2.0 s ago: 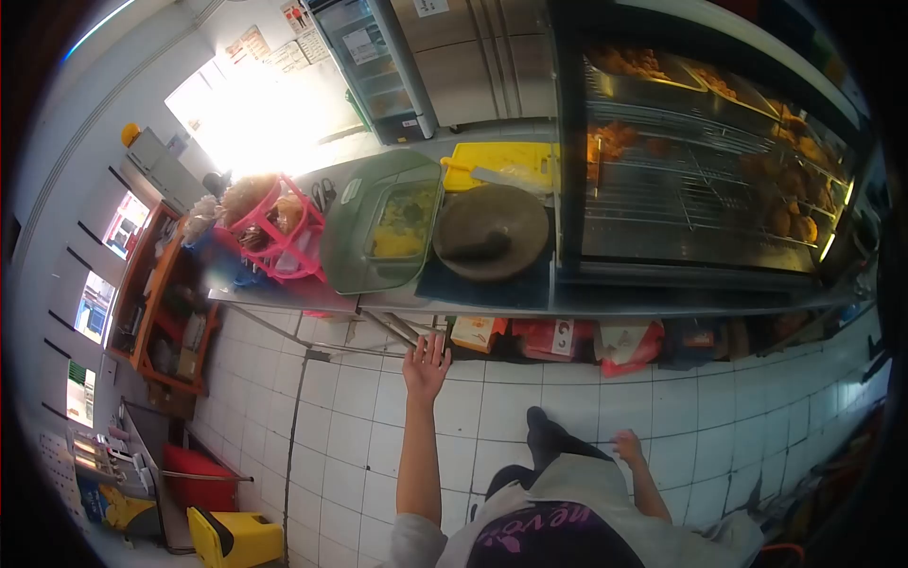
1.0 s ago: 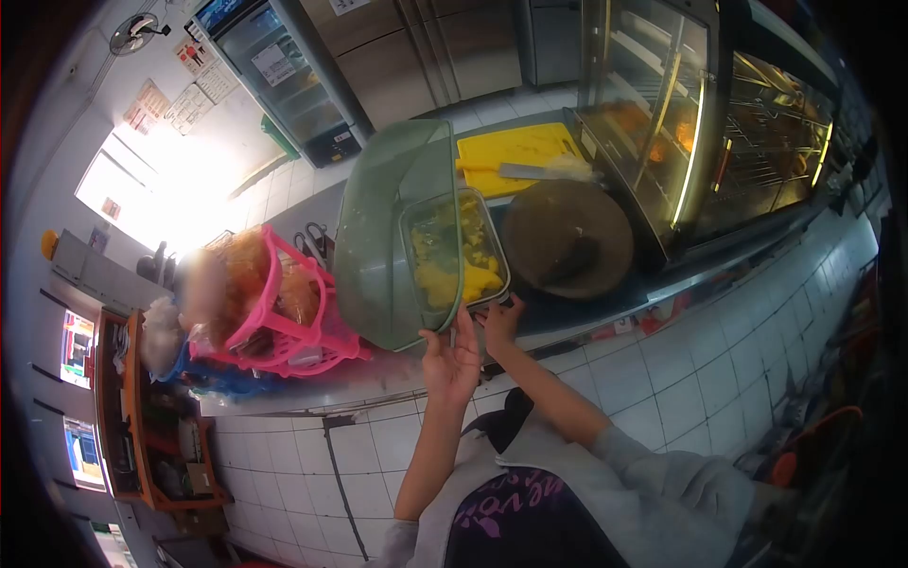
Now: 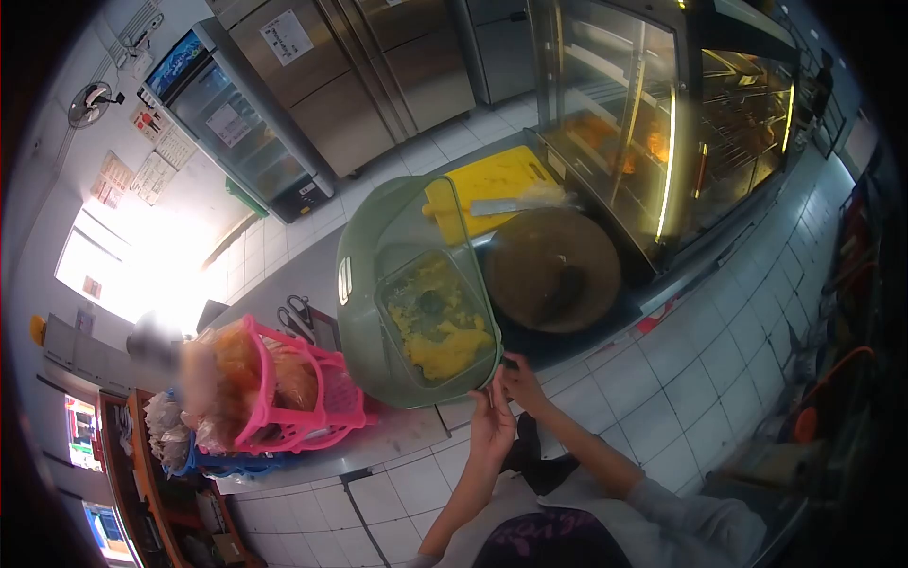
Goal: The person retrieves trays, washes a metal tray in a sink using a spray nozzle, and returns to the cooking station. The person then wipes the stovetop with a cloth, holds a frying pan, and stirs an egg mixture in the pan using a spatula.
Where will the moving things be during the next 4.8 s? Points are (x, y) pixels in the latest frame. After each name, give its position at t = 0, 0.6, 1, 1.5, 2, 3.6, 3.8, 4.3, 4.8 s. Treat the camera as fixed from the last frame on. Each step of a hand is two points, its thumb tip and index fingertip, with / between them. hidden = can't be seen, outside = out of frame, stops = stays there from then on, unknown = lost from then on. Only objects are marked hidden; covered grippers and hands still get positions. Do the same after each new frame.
green plastic food cover: (416, 291) (426, 297) (397, 300) (401, 300) (404, 298) hidden hidden hidden hidden
wire mesh basket with scrambled egg: (436, 319) (436, 319) (436, 319) (440, 322) (500, 400) (785, 307) (801, 282) (816, 253) (815, 211)
metal tray with egg residue: (436, 322) (436, 322) (436, 322) (442, 324) (499, 402) (784, 308) (803, 281) (817, 251) (817, 209)
left hand: (473, 387)/(485, 370) (498, 378)/(505, 353) (469, 379)/(473, 354) (470, 382)/(483, 359) (470, 390)/(482, 369) (729, 286)/(724, 286) (792, 253)/(784, 255) (810, 234)/(806, 237) (809, 196)/(805, 198)
right hand: (502, 370)/(506, 351) (704, 459)/(703, 453) (641, 398)/(634, 387) (489, 351)/(504, 338) (555, 428)/(554, 405) (793, 350)/(789, 343) (806, 323)/(801, 318) (822, 280)/(820, 280) (831, 234)/(822, 229)

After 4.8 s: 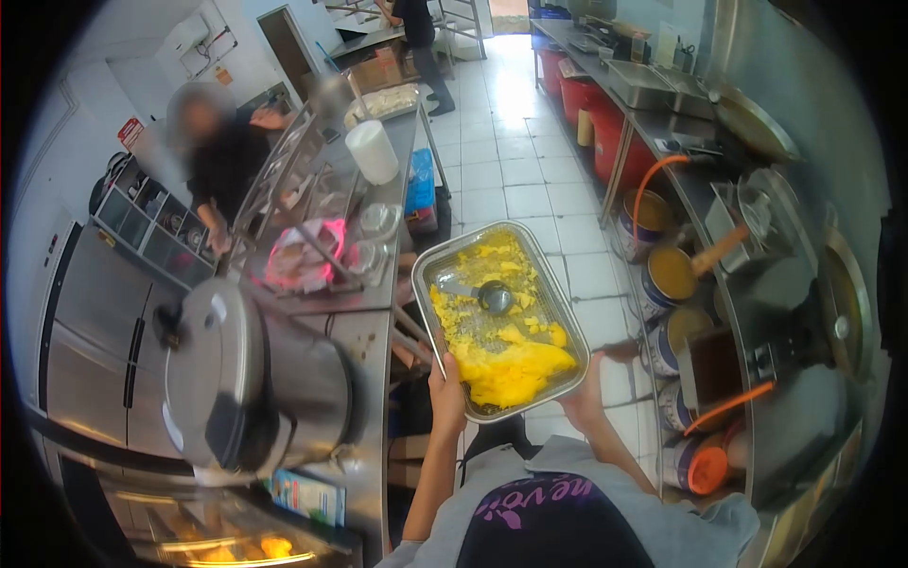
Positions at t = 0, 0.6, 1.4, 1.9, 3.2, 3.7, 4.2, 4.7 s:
wire mesh basket with scrambled egg: (499, 321) (535, 122) (522, 54) (542, 38) (560, 29) (565, 34) (563, 30) (563, 16)
metal tray with egg residue: (499, 324) (535, 119) (522, 51) (542, 35) (559, 27) (566, 30) stops
empty wire mesh basket: hidden (586, 43) (586, 43) (586, 43) (589, 61) (582, 58) (583, 59) (579, 39)
left hand: (450, 352)/(448, 334) (499, 141)/(498, 143) (499, 69)/(498, 73) (522, 47)/(522, 49) (550, 32)/(550, 35) (557, 38)/(554, 40) (555, 31)/(552, 34) (551, 13)/(551, 16)
right hand: (589, 352)/(554, 345) (588, 161)/(571, 162) (558, 70)/(547, 75) (569, 53)/(562, 54) (596, 64)/(604, 65) (595, 58)/(604, 59) (599, 57)/(604, 58) (591, 33)/(595, 32)

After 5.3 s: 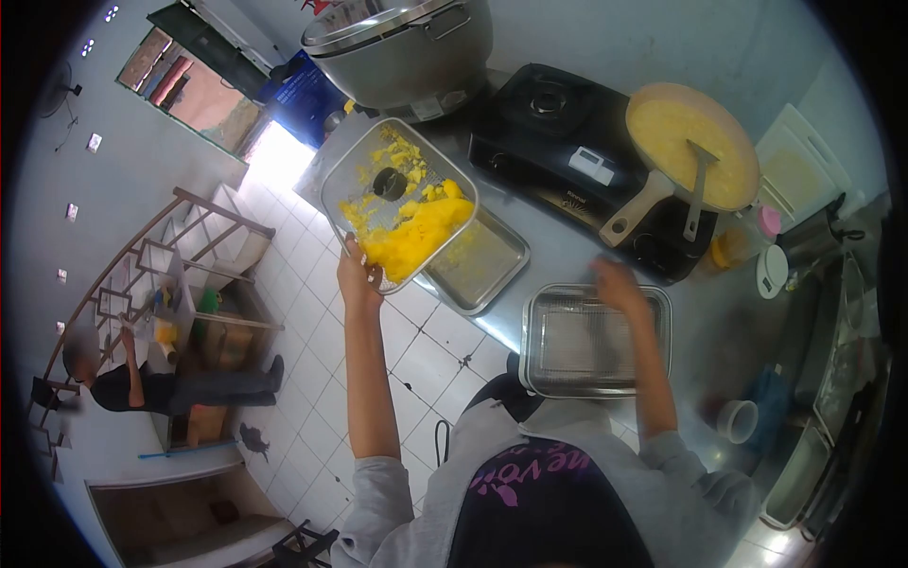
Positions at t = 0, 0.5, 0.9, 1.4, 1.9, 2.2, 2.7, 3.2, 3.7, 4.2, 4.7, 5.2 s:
wire mesh basket with scrambled egg: (397, 203) (440, 232) (436, 234) (475, 278) (583, 346) (592, 345) (590, 339) (590, 339) (590, 339) (590, 339) hidden hidden
metal tray with egg residue: (472, 260) (472, 260) (472, 260) (472, 260) (472, 260) (472, 260) (472, 260) (458, 250) (434, 304) outside outside outside
empty wire mesh basket: (594, 339) (593, 339) (593, 339) (666, 385) (696, 443) (697, 447) (684, 432) (615, 452) (509, 563) outside outside outside
left hand: (352, 236)/(353, 230) (407, 264)/(404, 257) (408, 270)/(404, 264) (447, 324)/(437, 312) (565, 393)/(547, 383) (582, 385)/(562, 378) (532, 382)/(514, 377) (462, 294)/(448, 293) (415, 328)/(423, 327) (457, 560)/(465, 539) outside outside
right hand: (597, 277)/(594, 261) (640, 294)/(637, 285) (642, 304)/(639, 294) (725, 344)/(723, 330) (756, 392)/(756, 380) (757, 399)/(756, 388) (751, 397)/(754, 383) (692, 476)/(701, 464) outside outside outside outside

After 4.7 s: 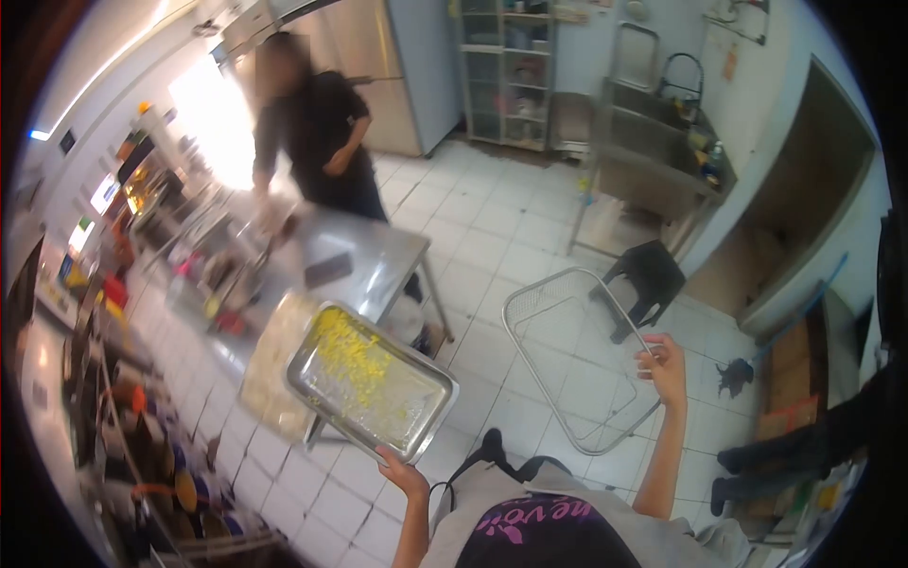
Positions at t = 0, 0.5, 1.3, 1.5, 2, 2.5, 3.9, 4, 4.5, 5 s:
metal tray with egg residue: (372, 382) (502, 197) (485, 86) (480, 79) (465, 96) (483, 124) (450, 63) (439, 62) (423, 59) (413, 67)
empty wire mesh basket: (585, 359) (621, 216) (541, 95) (533, 101) (536, 142) (537, 169) (498, 73) (501, 68) (497, 37) (494, 38)
frosted glass cabinet door: (482, 28) (482, 28) (482, 28) (482, 28) (482, 28) (482, 28) (482, 28) (482, 28) outside (460, 7)
left hand: (377, 445)/(381, 435) (468, 245)/(474, 252) (474, 109)/(474, 120) (469, 97)/(469, 106) (463, 105)/(461, 117) (489, 134)/(480, 138) (453, 75)/(452, 86) (444, 72)/(443, 83) (427, 66)/(427, 75) (421, 73)/(420, 82)
right hand: (641, 355)/(644, 337) (659, 228)/(665, 221) (568, 75)/(569, 73) (570, 90)/(574, 92) (559, 137)/(560, 138) (540, 169)/(547, 172) (505, 61)/(505, 55) (506, 60)/(506, 53) (501, 32)/(503, 22) (499, 33)/(499, 29)

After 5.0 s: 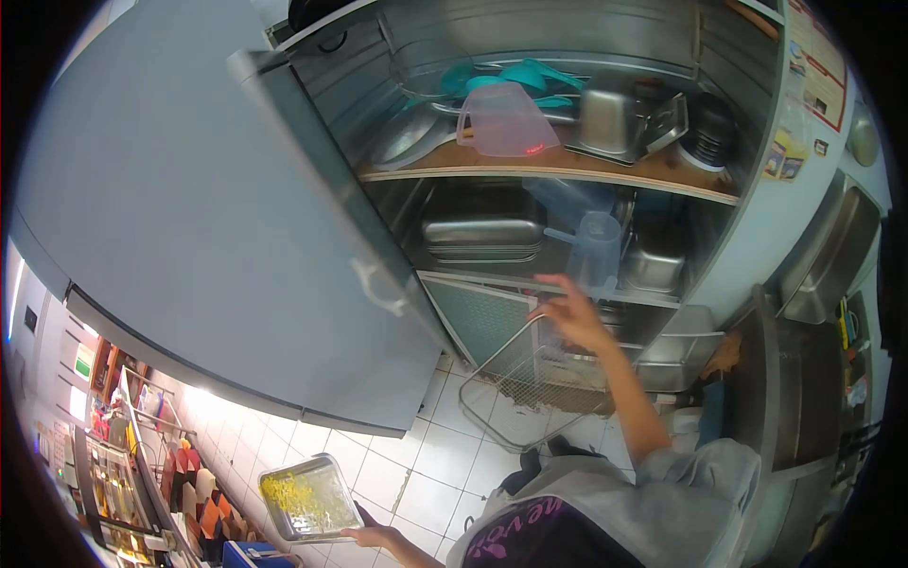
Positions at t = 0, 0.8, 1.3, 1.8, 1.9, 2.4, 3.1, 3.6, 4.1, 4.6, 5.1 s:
metal tray with egg residue: (309, 498) (323, 539) (335, 538) (344, 523) (339, 518) (362, 451) (737, 482) (758, 530) (766, 511) (761, 523) (762, 522)
empty wire mesh basket: (533, 381) (462, 225) (476, 219) (450, 221) (450, 221) (450, 221) hidden hidden hidden hidden hidden
frosted glass cabinet door: (338, 216) (261, 215) (261, 215) (261, 215) (261, 215) (261, 215) hidden hidden hidden hidden hidden
left hand: (338, 527)/(347, 516) (373, 552)/(356, 550) (391, 545)/(376, 541) (382, 534)/(381, 534) (363, 534)/(370, 529) (392, 508)/(390, 506) (701, 502)/(695, 484) (773, 519)/(770, 519) (783, 504)/(780, 505) (781, 505)/(777, 502) (783, 509)/(776, 512)
right hand: (547, 305)/(541, 275) (514, 162)/(513, 165) (497, 147)/(503, 142) (449, 217)/(449, 193) (415, 248)/(412, 220) (467, 401)/(460, 379) (751, 551)/(767, 543) unknown

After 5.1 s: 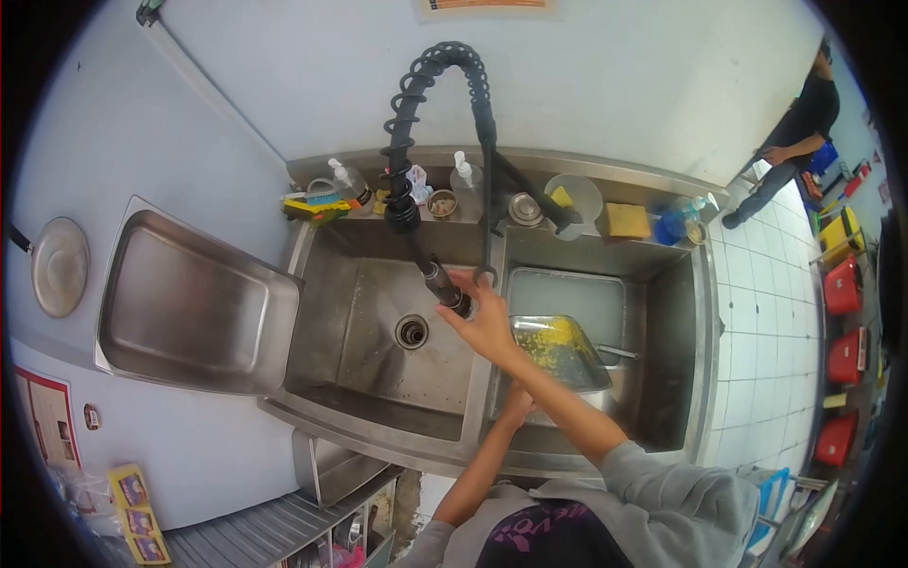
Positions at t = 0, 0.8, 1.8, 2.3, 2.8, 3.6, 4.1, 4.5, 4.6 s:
metal tray with egg residue: (556, 354) (544, 329) (546, 311) (546, 311) (546, 311) (546, 311) (546, 311) (554, 305) (558, 304)
black faucet spray nozzle: (448, 291) (492, 315) (547, 318) (604, 322) (619, 306) (626, 298) (546, 315) (533, 313) (532, 311)
left hand: (537, 368)/(541, 367) (522, 349)/(523, 336) (560, 329)/(544, 306) (599, 335)/(596, 306) (609, 318)/(606, 303) (604, 300)/(600, 281) (528, 352)/(527, 353) (522, 361)/(519, 361) (524, 361)/(520, 360)
right hand: (439, 308)/(461, 267) (490, 328)/(510, 290) (559, 338)/(578, 293) (612, 341)/(639, 299) (634, 329)/(653, 279) (636, 315)/(649, 272) (552, 329)/(557, 299) (545, 328)/(551, 298) (544, 328)/(551, 299)

